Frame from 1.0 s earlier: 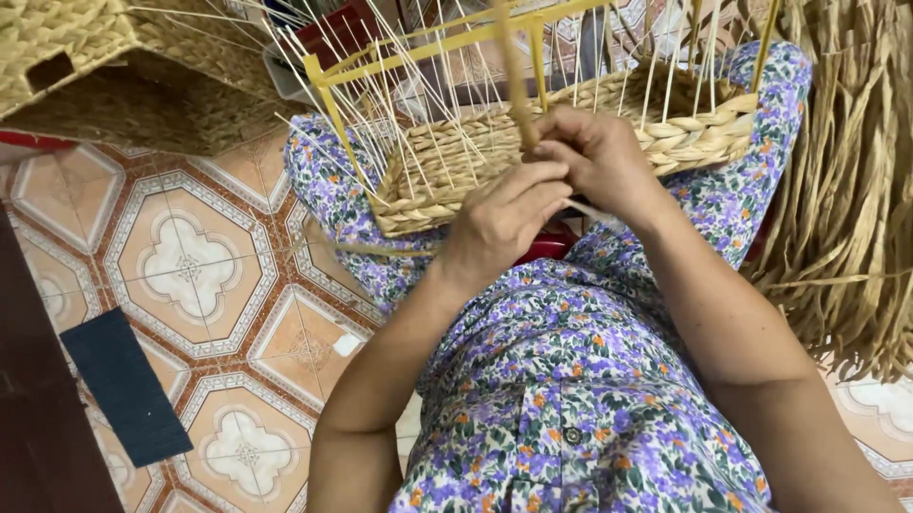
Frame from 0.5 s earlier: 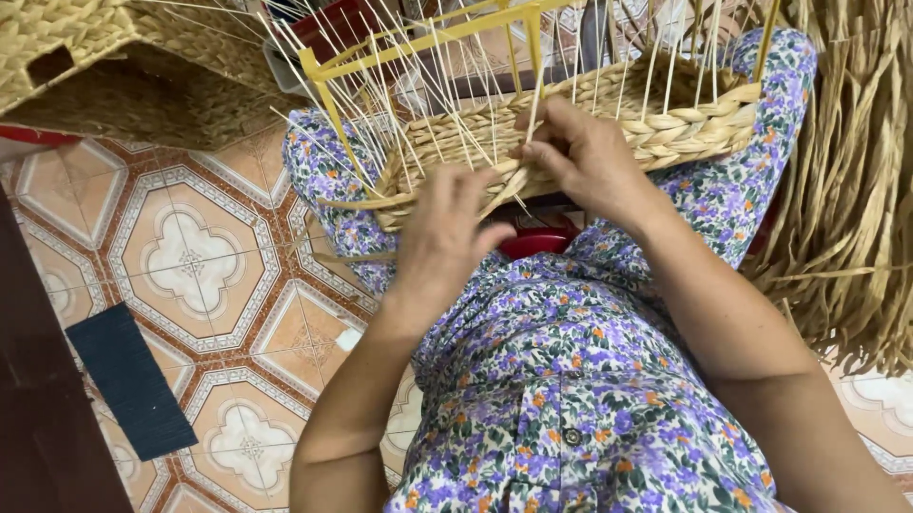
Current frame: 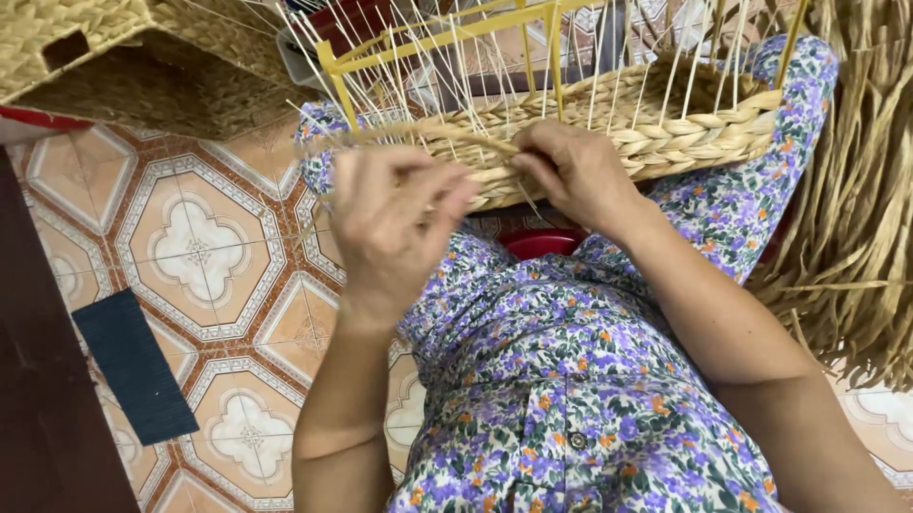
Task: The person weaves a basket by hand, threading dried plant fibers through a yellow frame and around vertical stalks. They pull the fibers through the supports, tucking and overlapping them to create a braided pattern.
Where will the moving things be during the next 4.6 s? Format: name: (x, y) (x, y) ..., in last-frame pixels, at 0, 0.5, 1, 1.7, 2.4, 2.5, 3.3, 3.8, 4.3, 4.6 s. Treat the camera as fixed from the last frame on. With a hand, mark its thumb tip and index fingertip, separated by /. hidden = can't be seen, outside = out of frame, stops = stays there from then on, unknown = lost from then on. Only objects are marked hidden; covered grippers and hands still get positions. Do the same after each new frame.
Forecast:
woven basket with yellow frame: (564, 125) (568, 121) (565, 118) (570, 120) (575, 119) (581, 118) stops
dried plant fiber strand: (446, 227) (483, 254) (495, 213) (470, 188) (492, 67) (429, 127) hidden hidden (361, 243) (429, 179)
dried plant fiber strand: (414, 133) (450, 36) (308, 224) (337, 242) (363, 259) (365, 259) (443, 183) (364, 161) (334, 98) (444, 191)
left hand: (478, 187)/(463, 168) (517, 142)/(500, 153) (489, 200)/(410, 145) (475, 202)/(484, 168) (501, 163)/(496, 149) (513, 184)/(516, 166) (421, 209)/(418, 187) (447, 163)/(455, 161) (455, 174)/(434, 127) (423, 189)/(390, 155)
right hand: (513, 165)/(517, 158) (537, 148)/(544, 141) (510, 161)/(502, 163) (532, 126)/(542, 124) (509, 149)/(511, 143) (498, 153)/(502, 153) (468, 177)/(468, 154) (475, 160)/(480, 146) (467, 149)/(469, 155) (459, 166)/(462, 158)

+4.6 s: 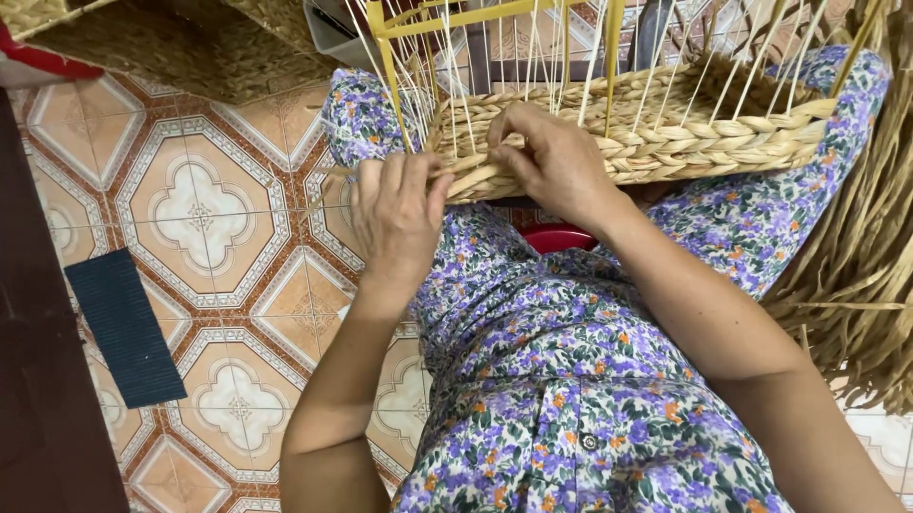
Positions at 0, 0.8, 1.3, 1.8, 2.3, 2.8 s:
woven basket with yellow frame: (616, 117) (614, 119) (623, 122) (617, 123) (592, 132) (588, 153)
dried plant fiber strand: (459, 167) (401, 179) (442, 169) (472, 119) (425, 188) (414, 196)
dried plant fiber strand: (471, 181) (424, 203) (427, 211) (430, 218) (433, 225) (431, 239)
left hand: (454, 176)/(425, 138) (379, 176)/(360, 166) (436, 180)/(422, 156) (476, 176)/(478, 166) (399, 199)/(400, 203) (324, 206)/(303, 188)
right hand: (492, 157)/(496, 148) (494, 143)/(501, 141) (479, 177)/(476, 153) (489, 144)/(489, 135) (471, 159)/(474, 148) outside

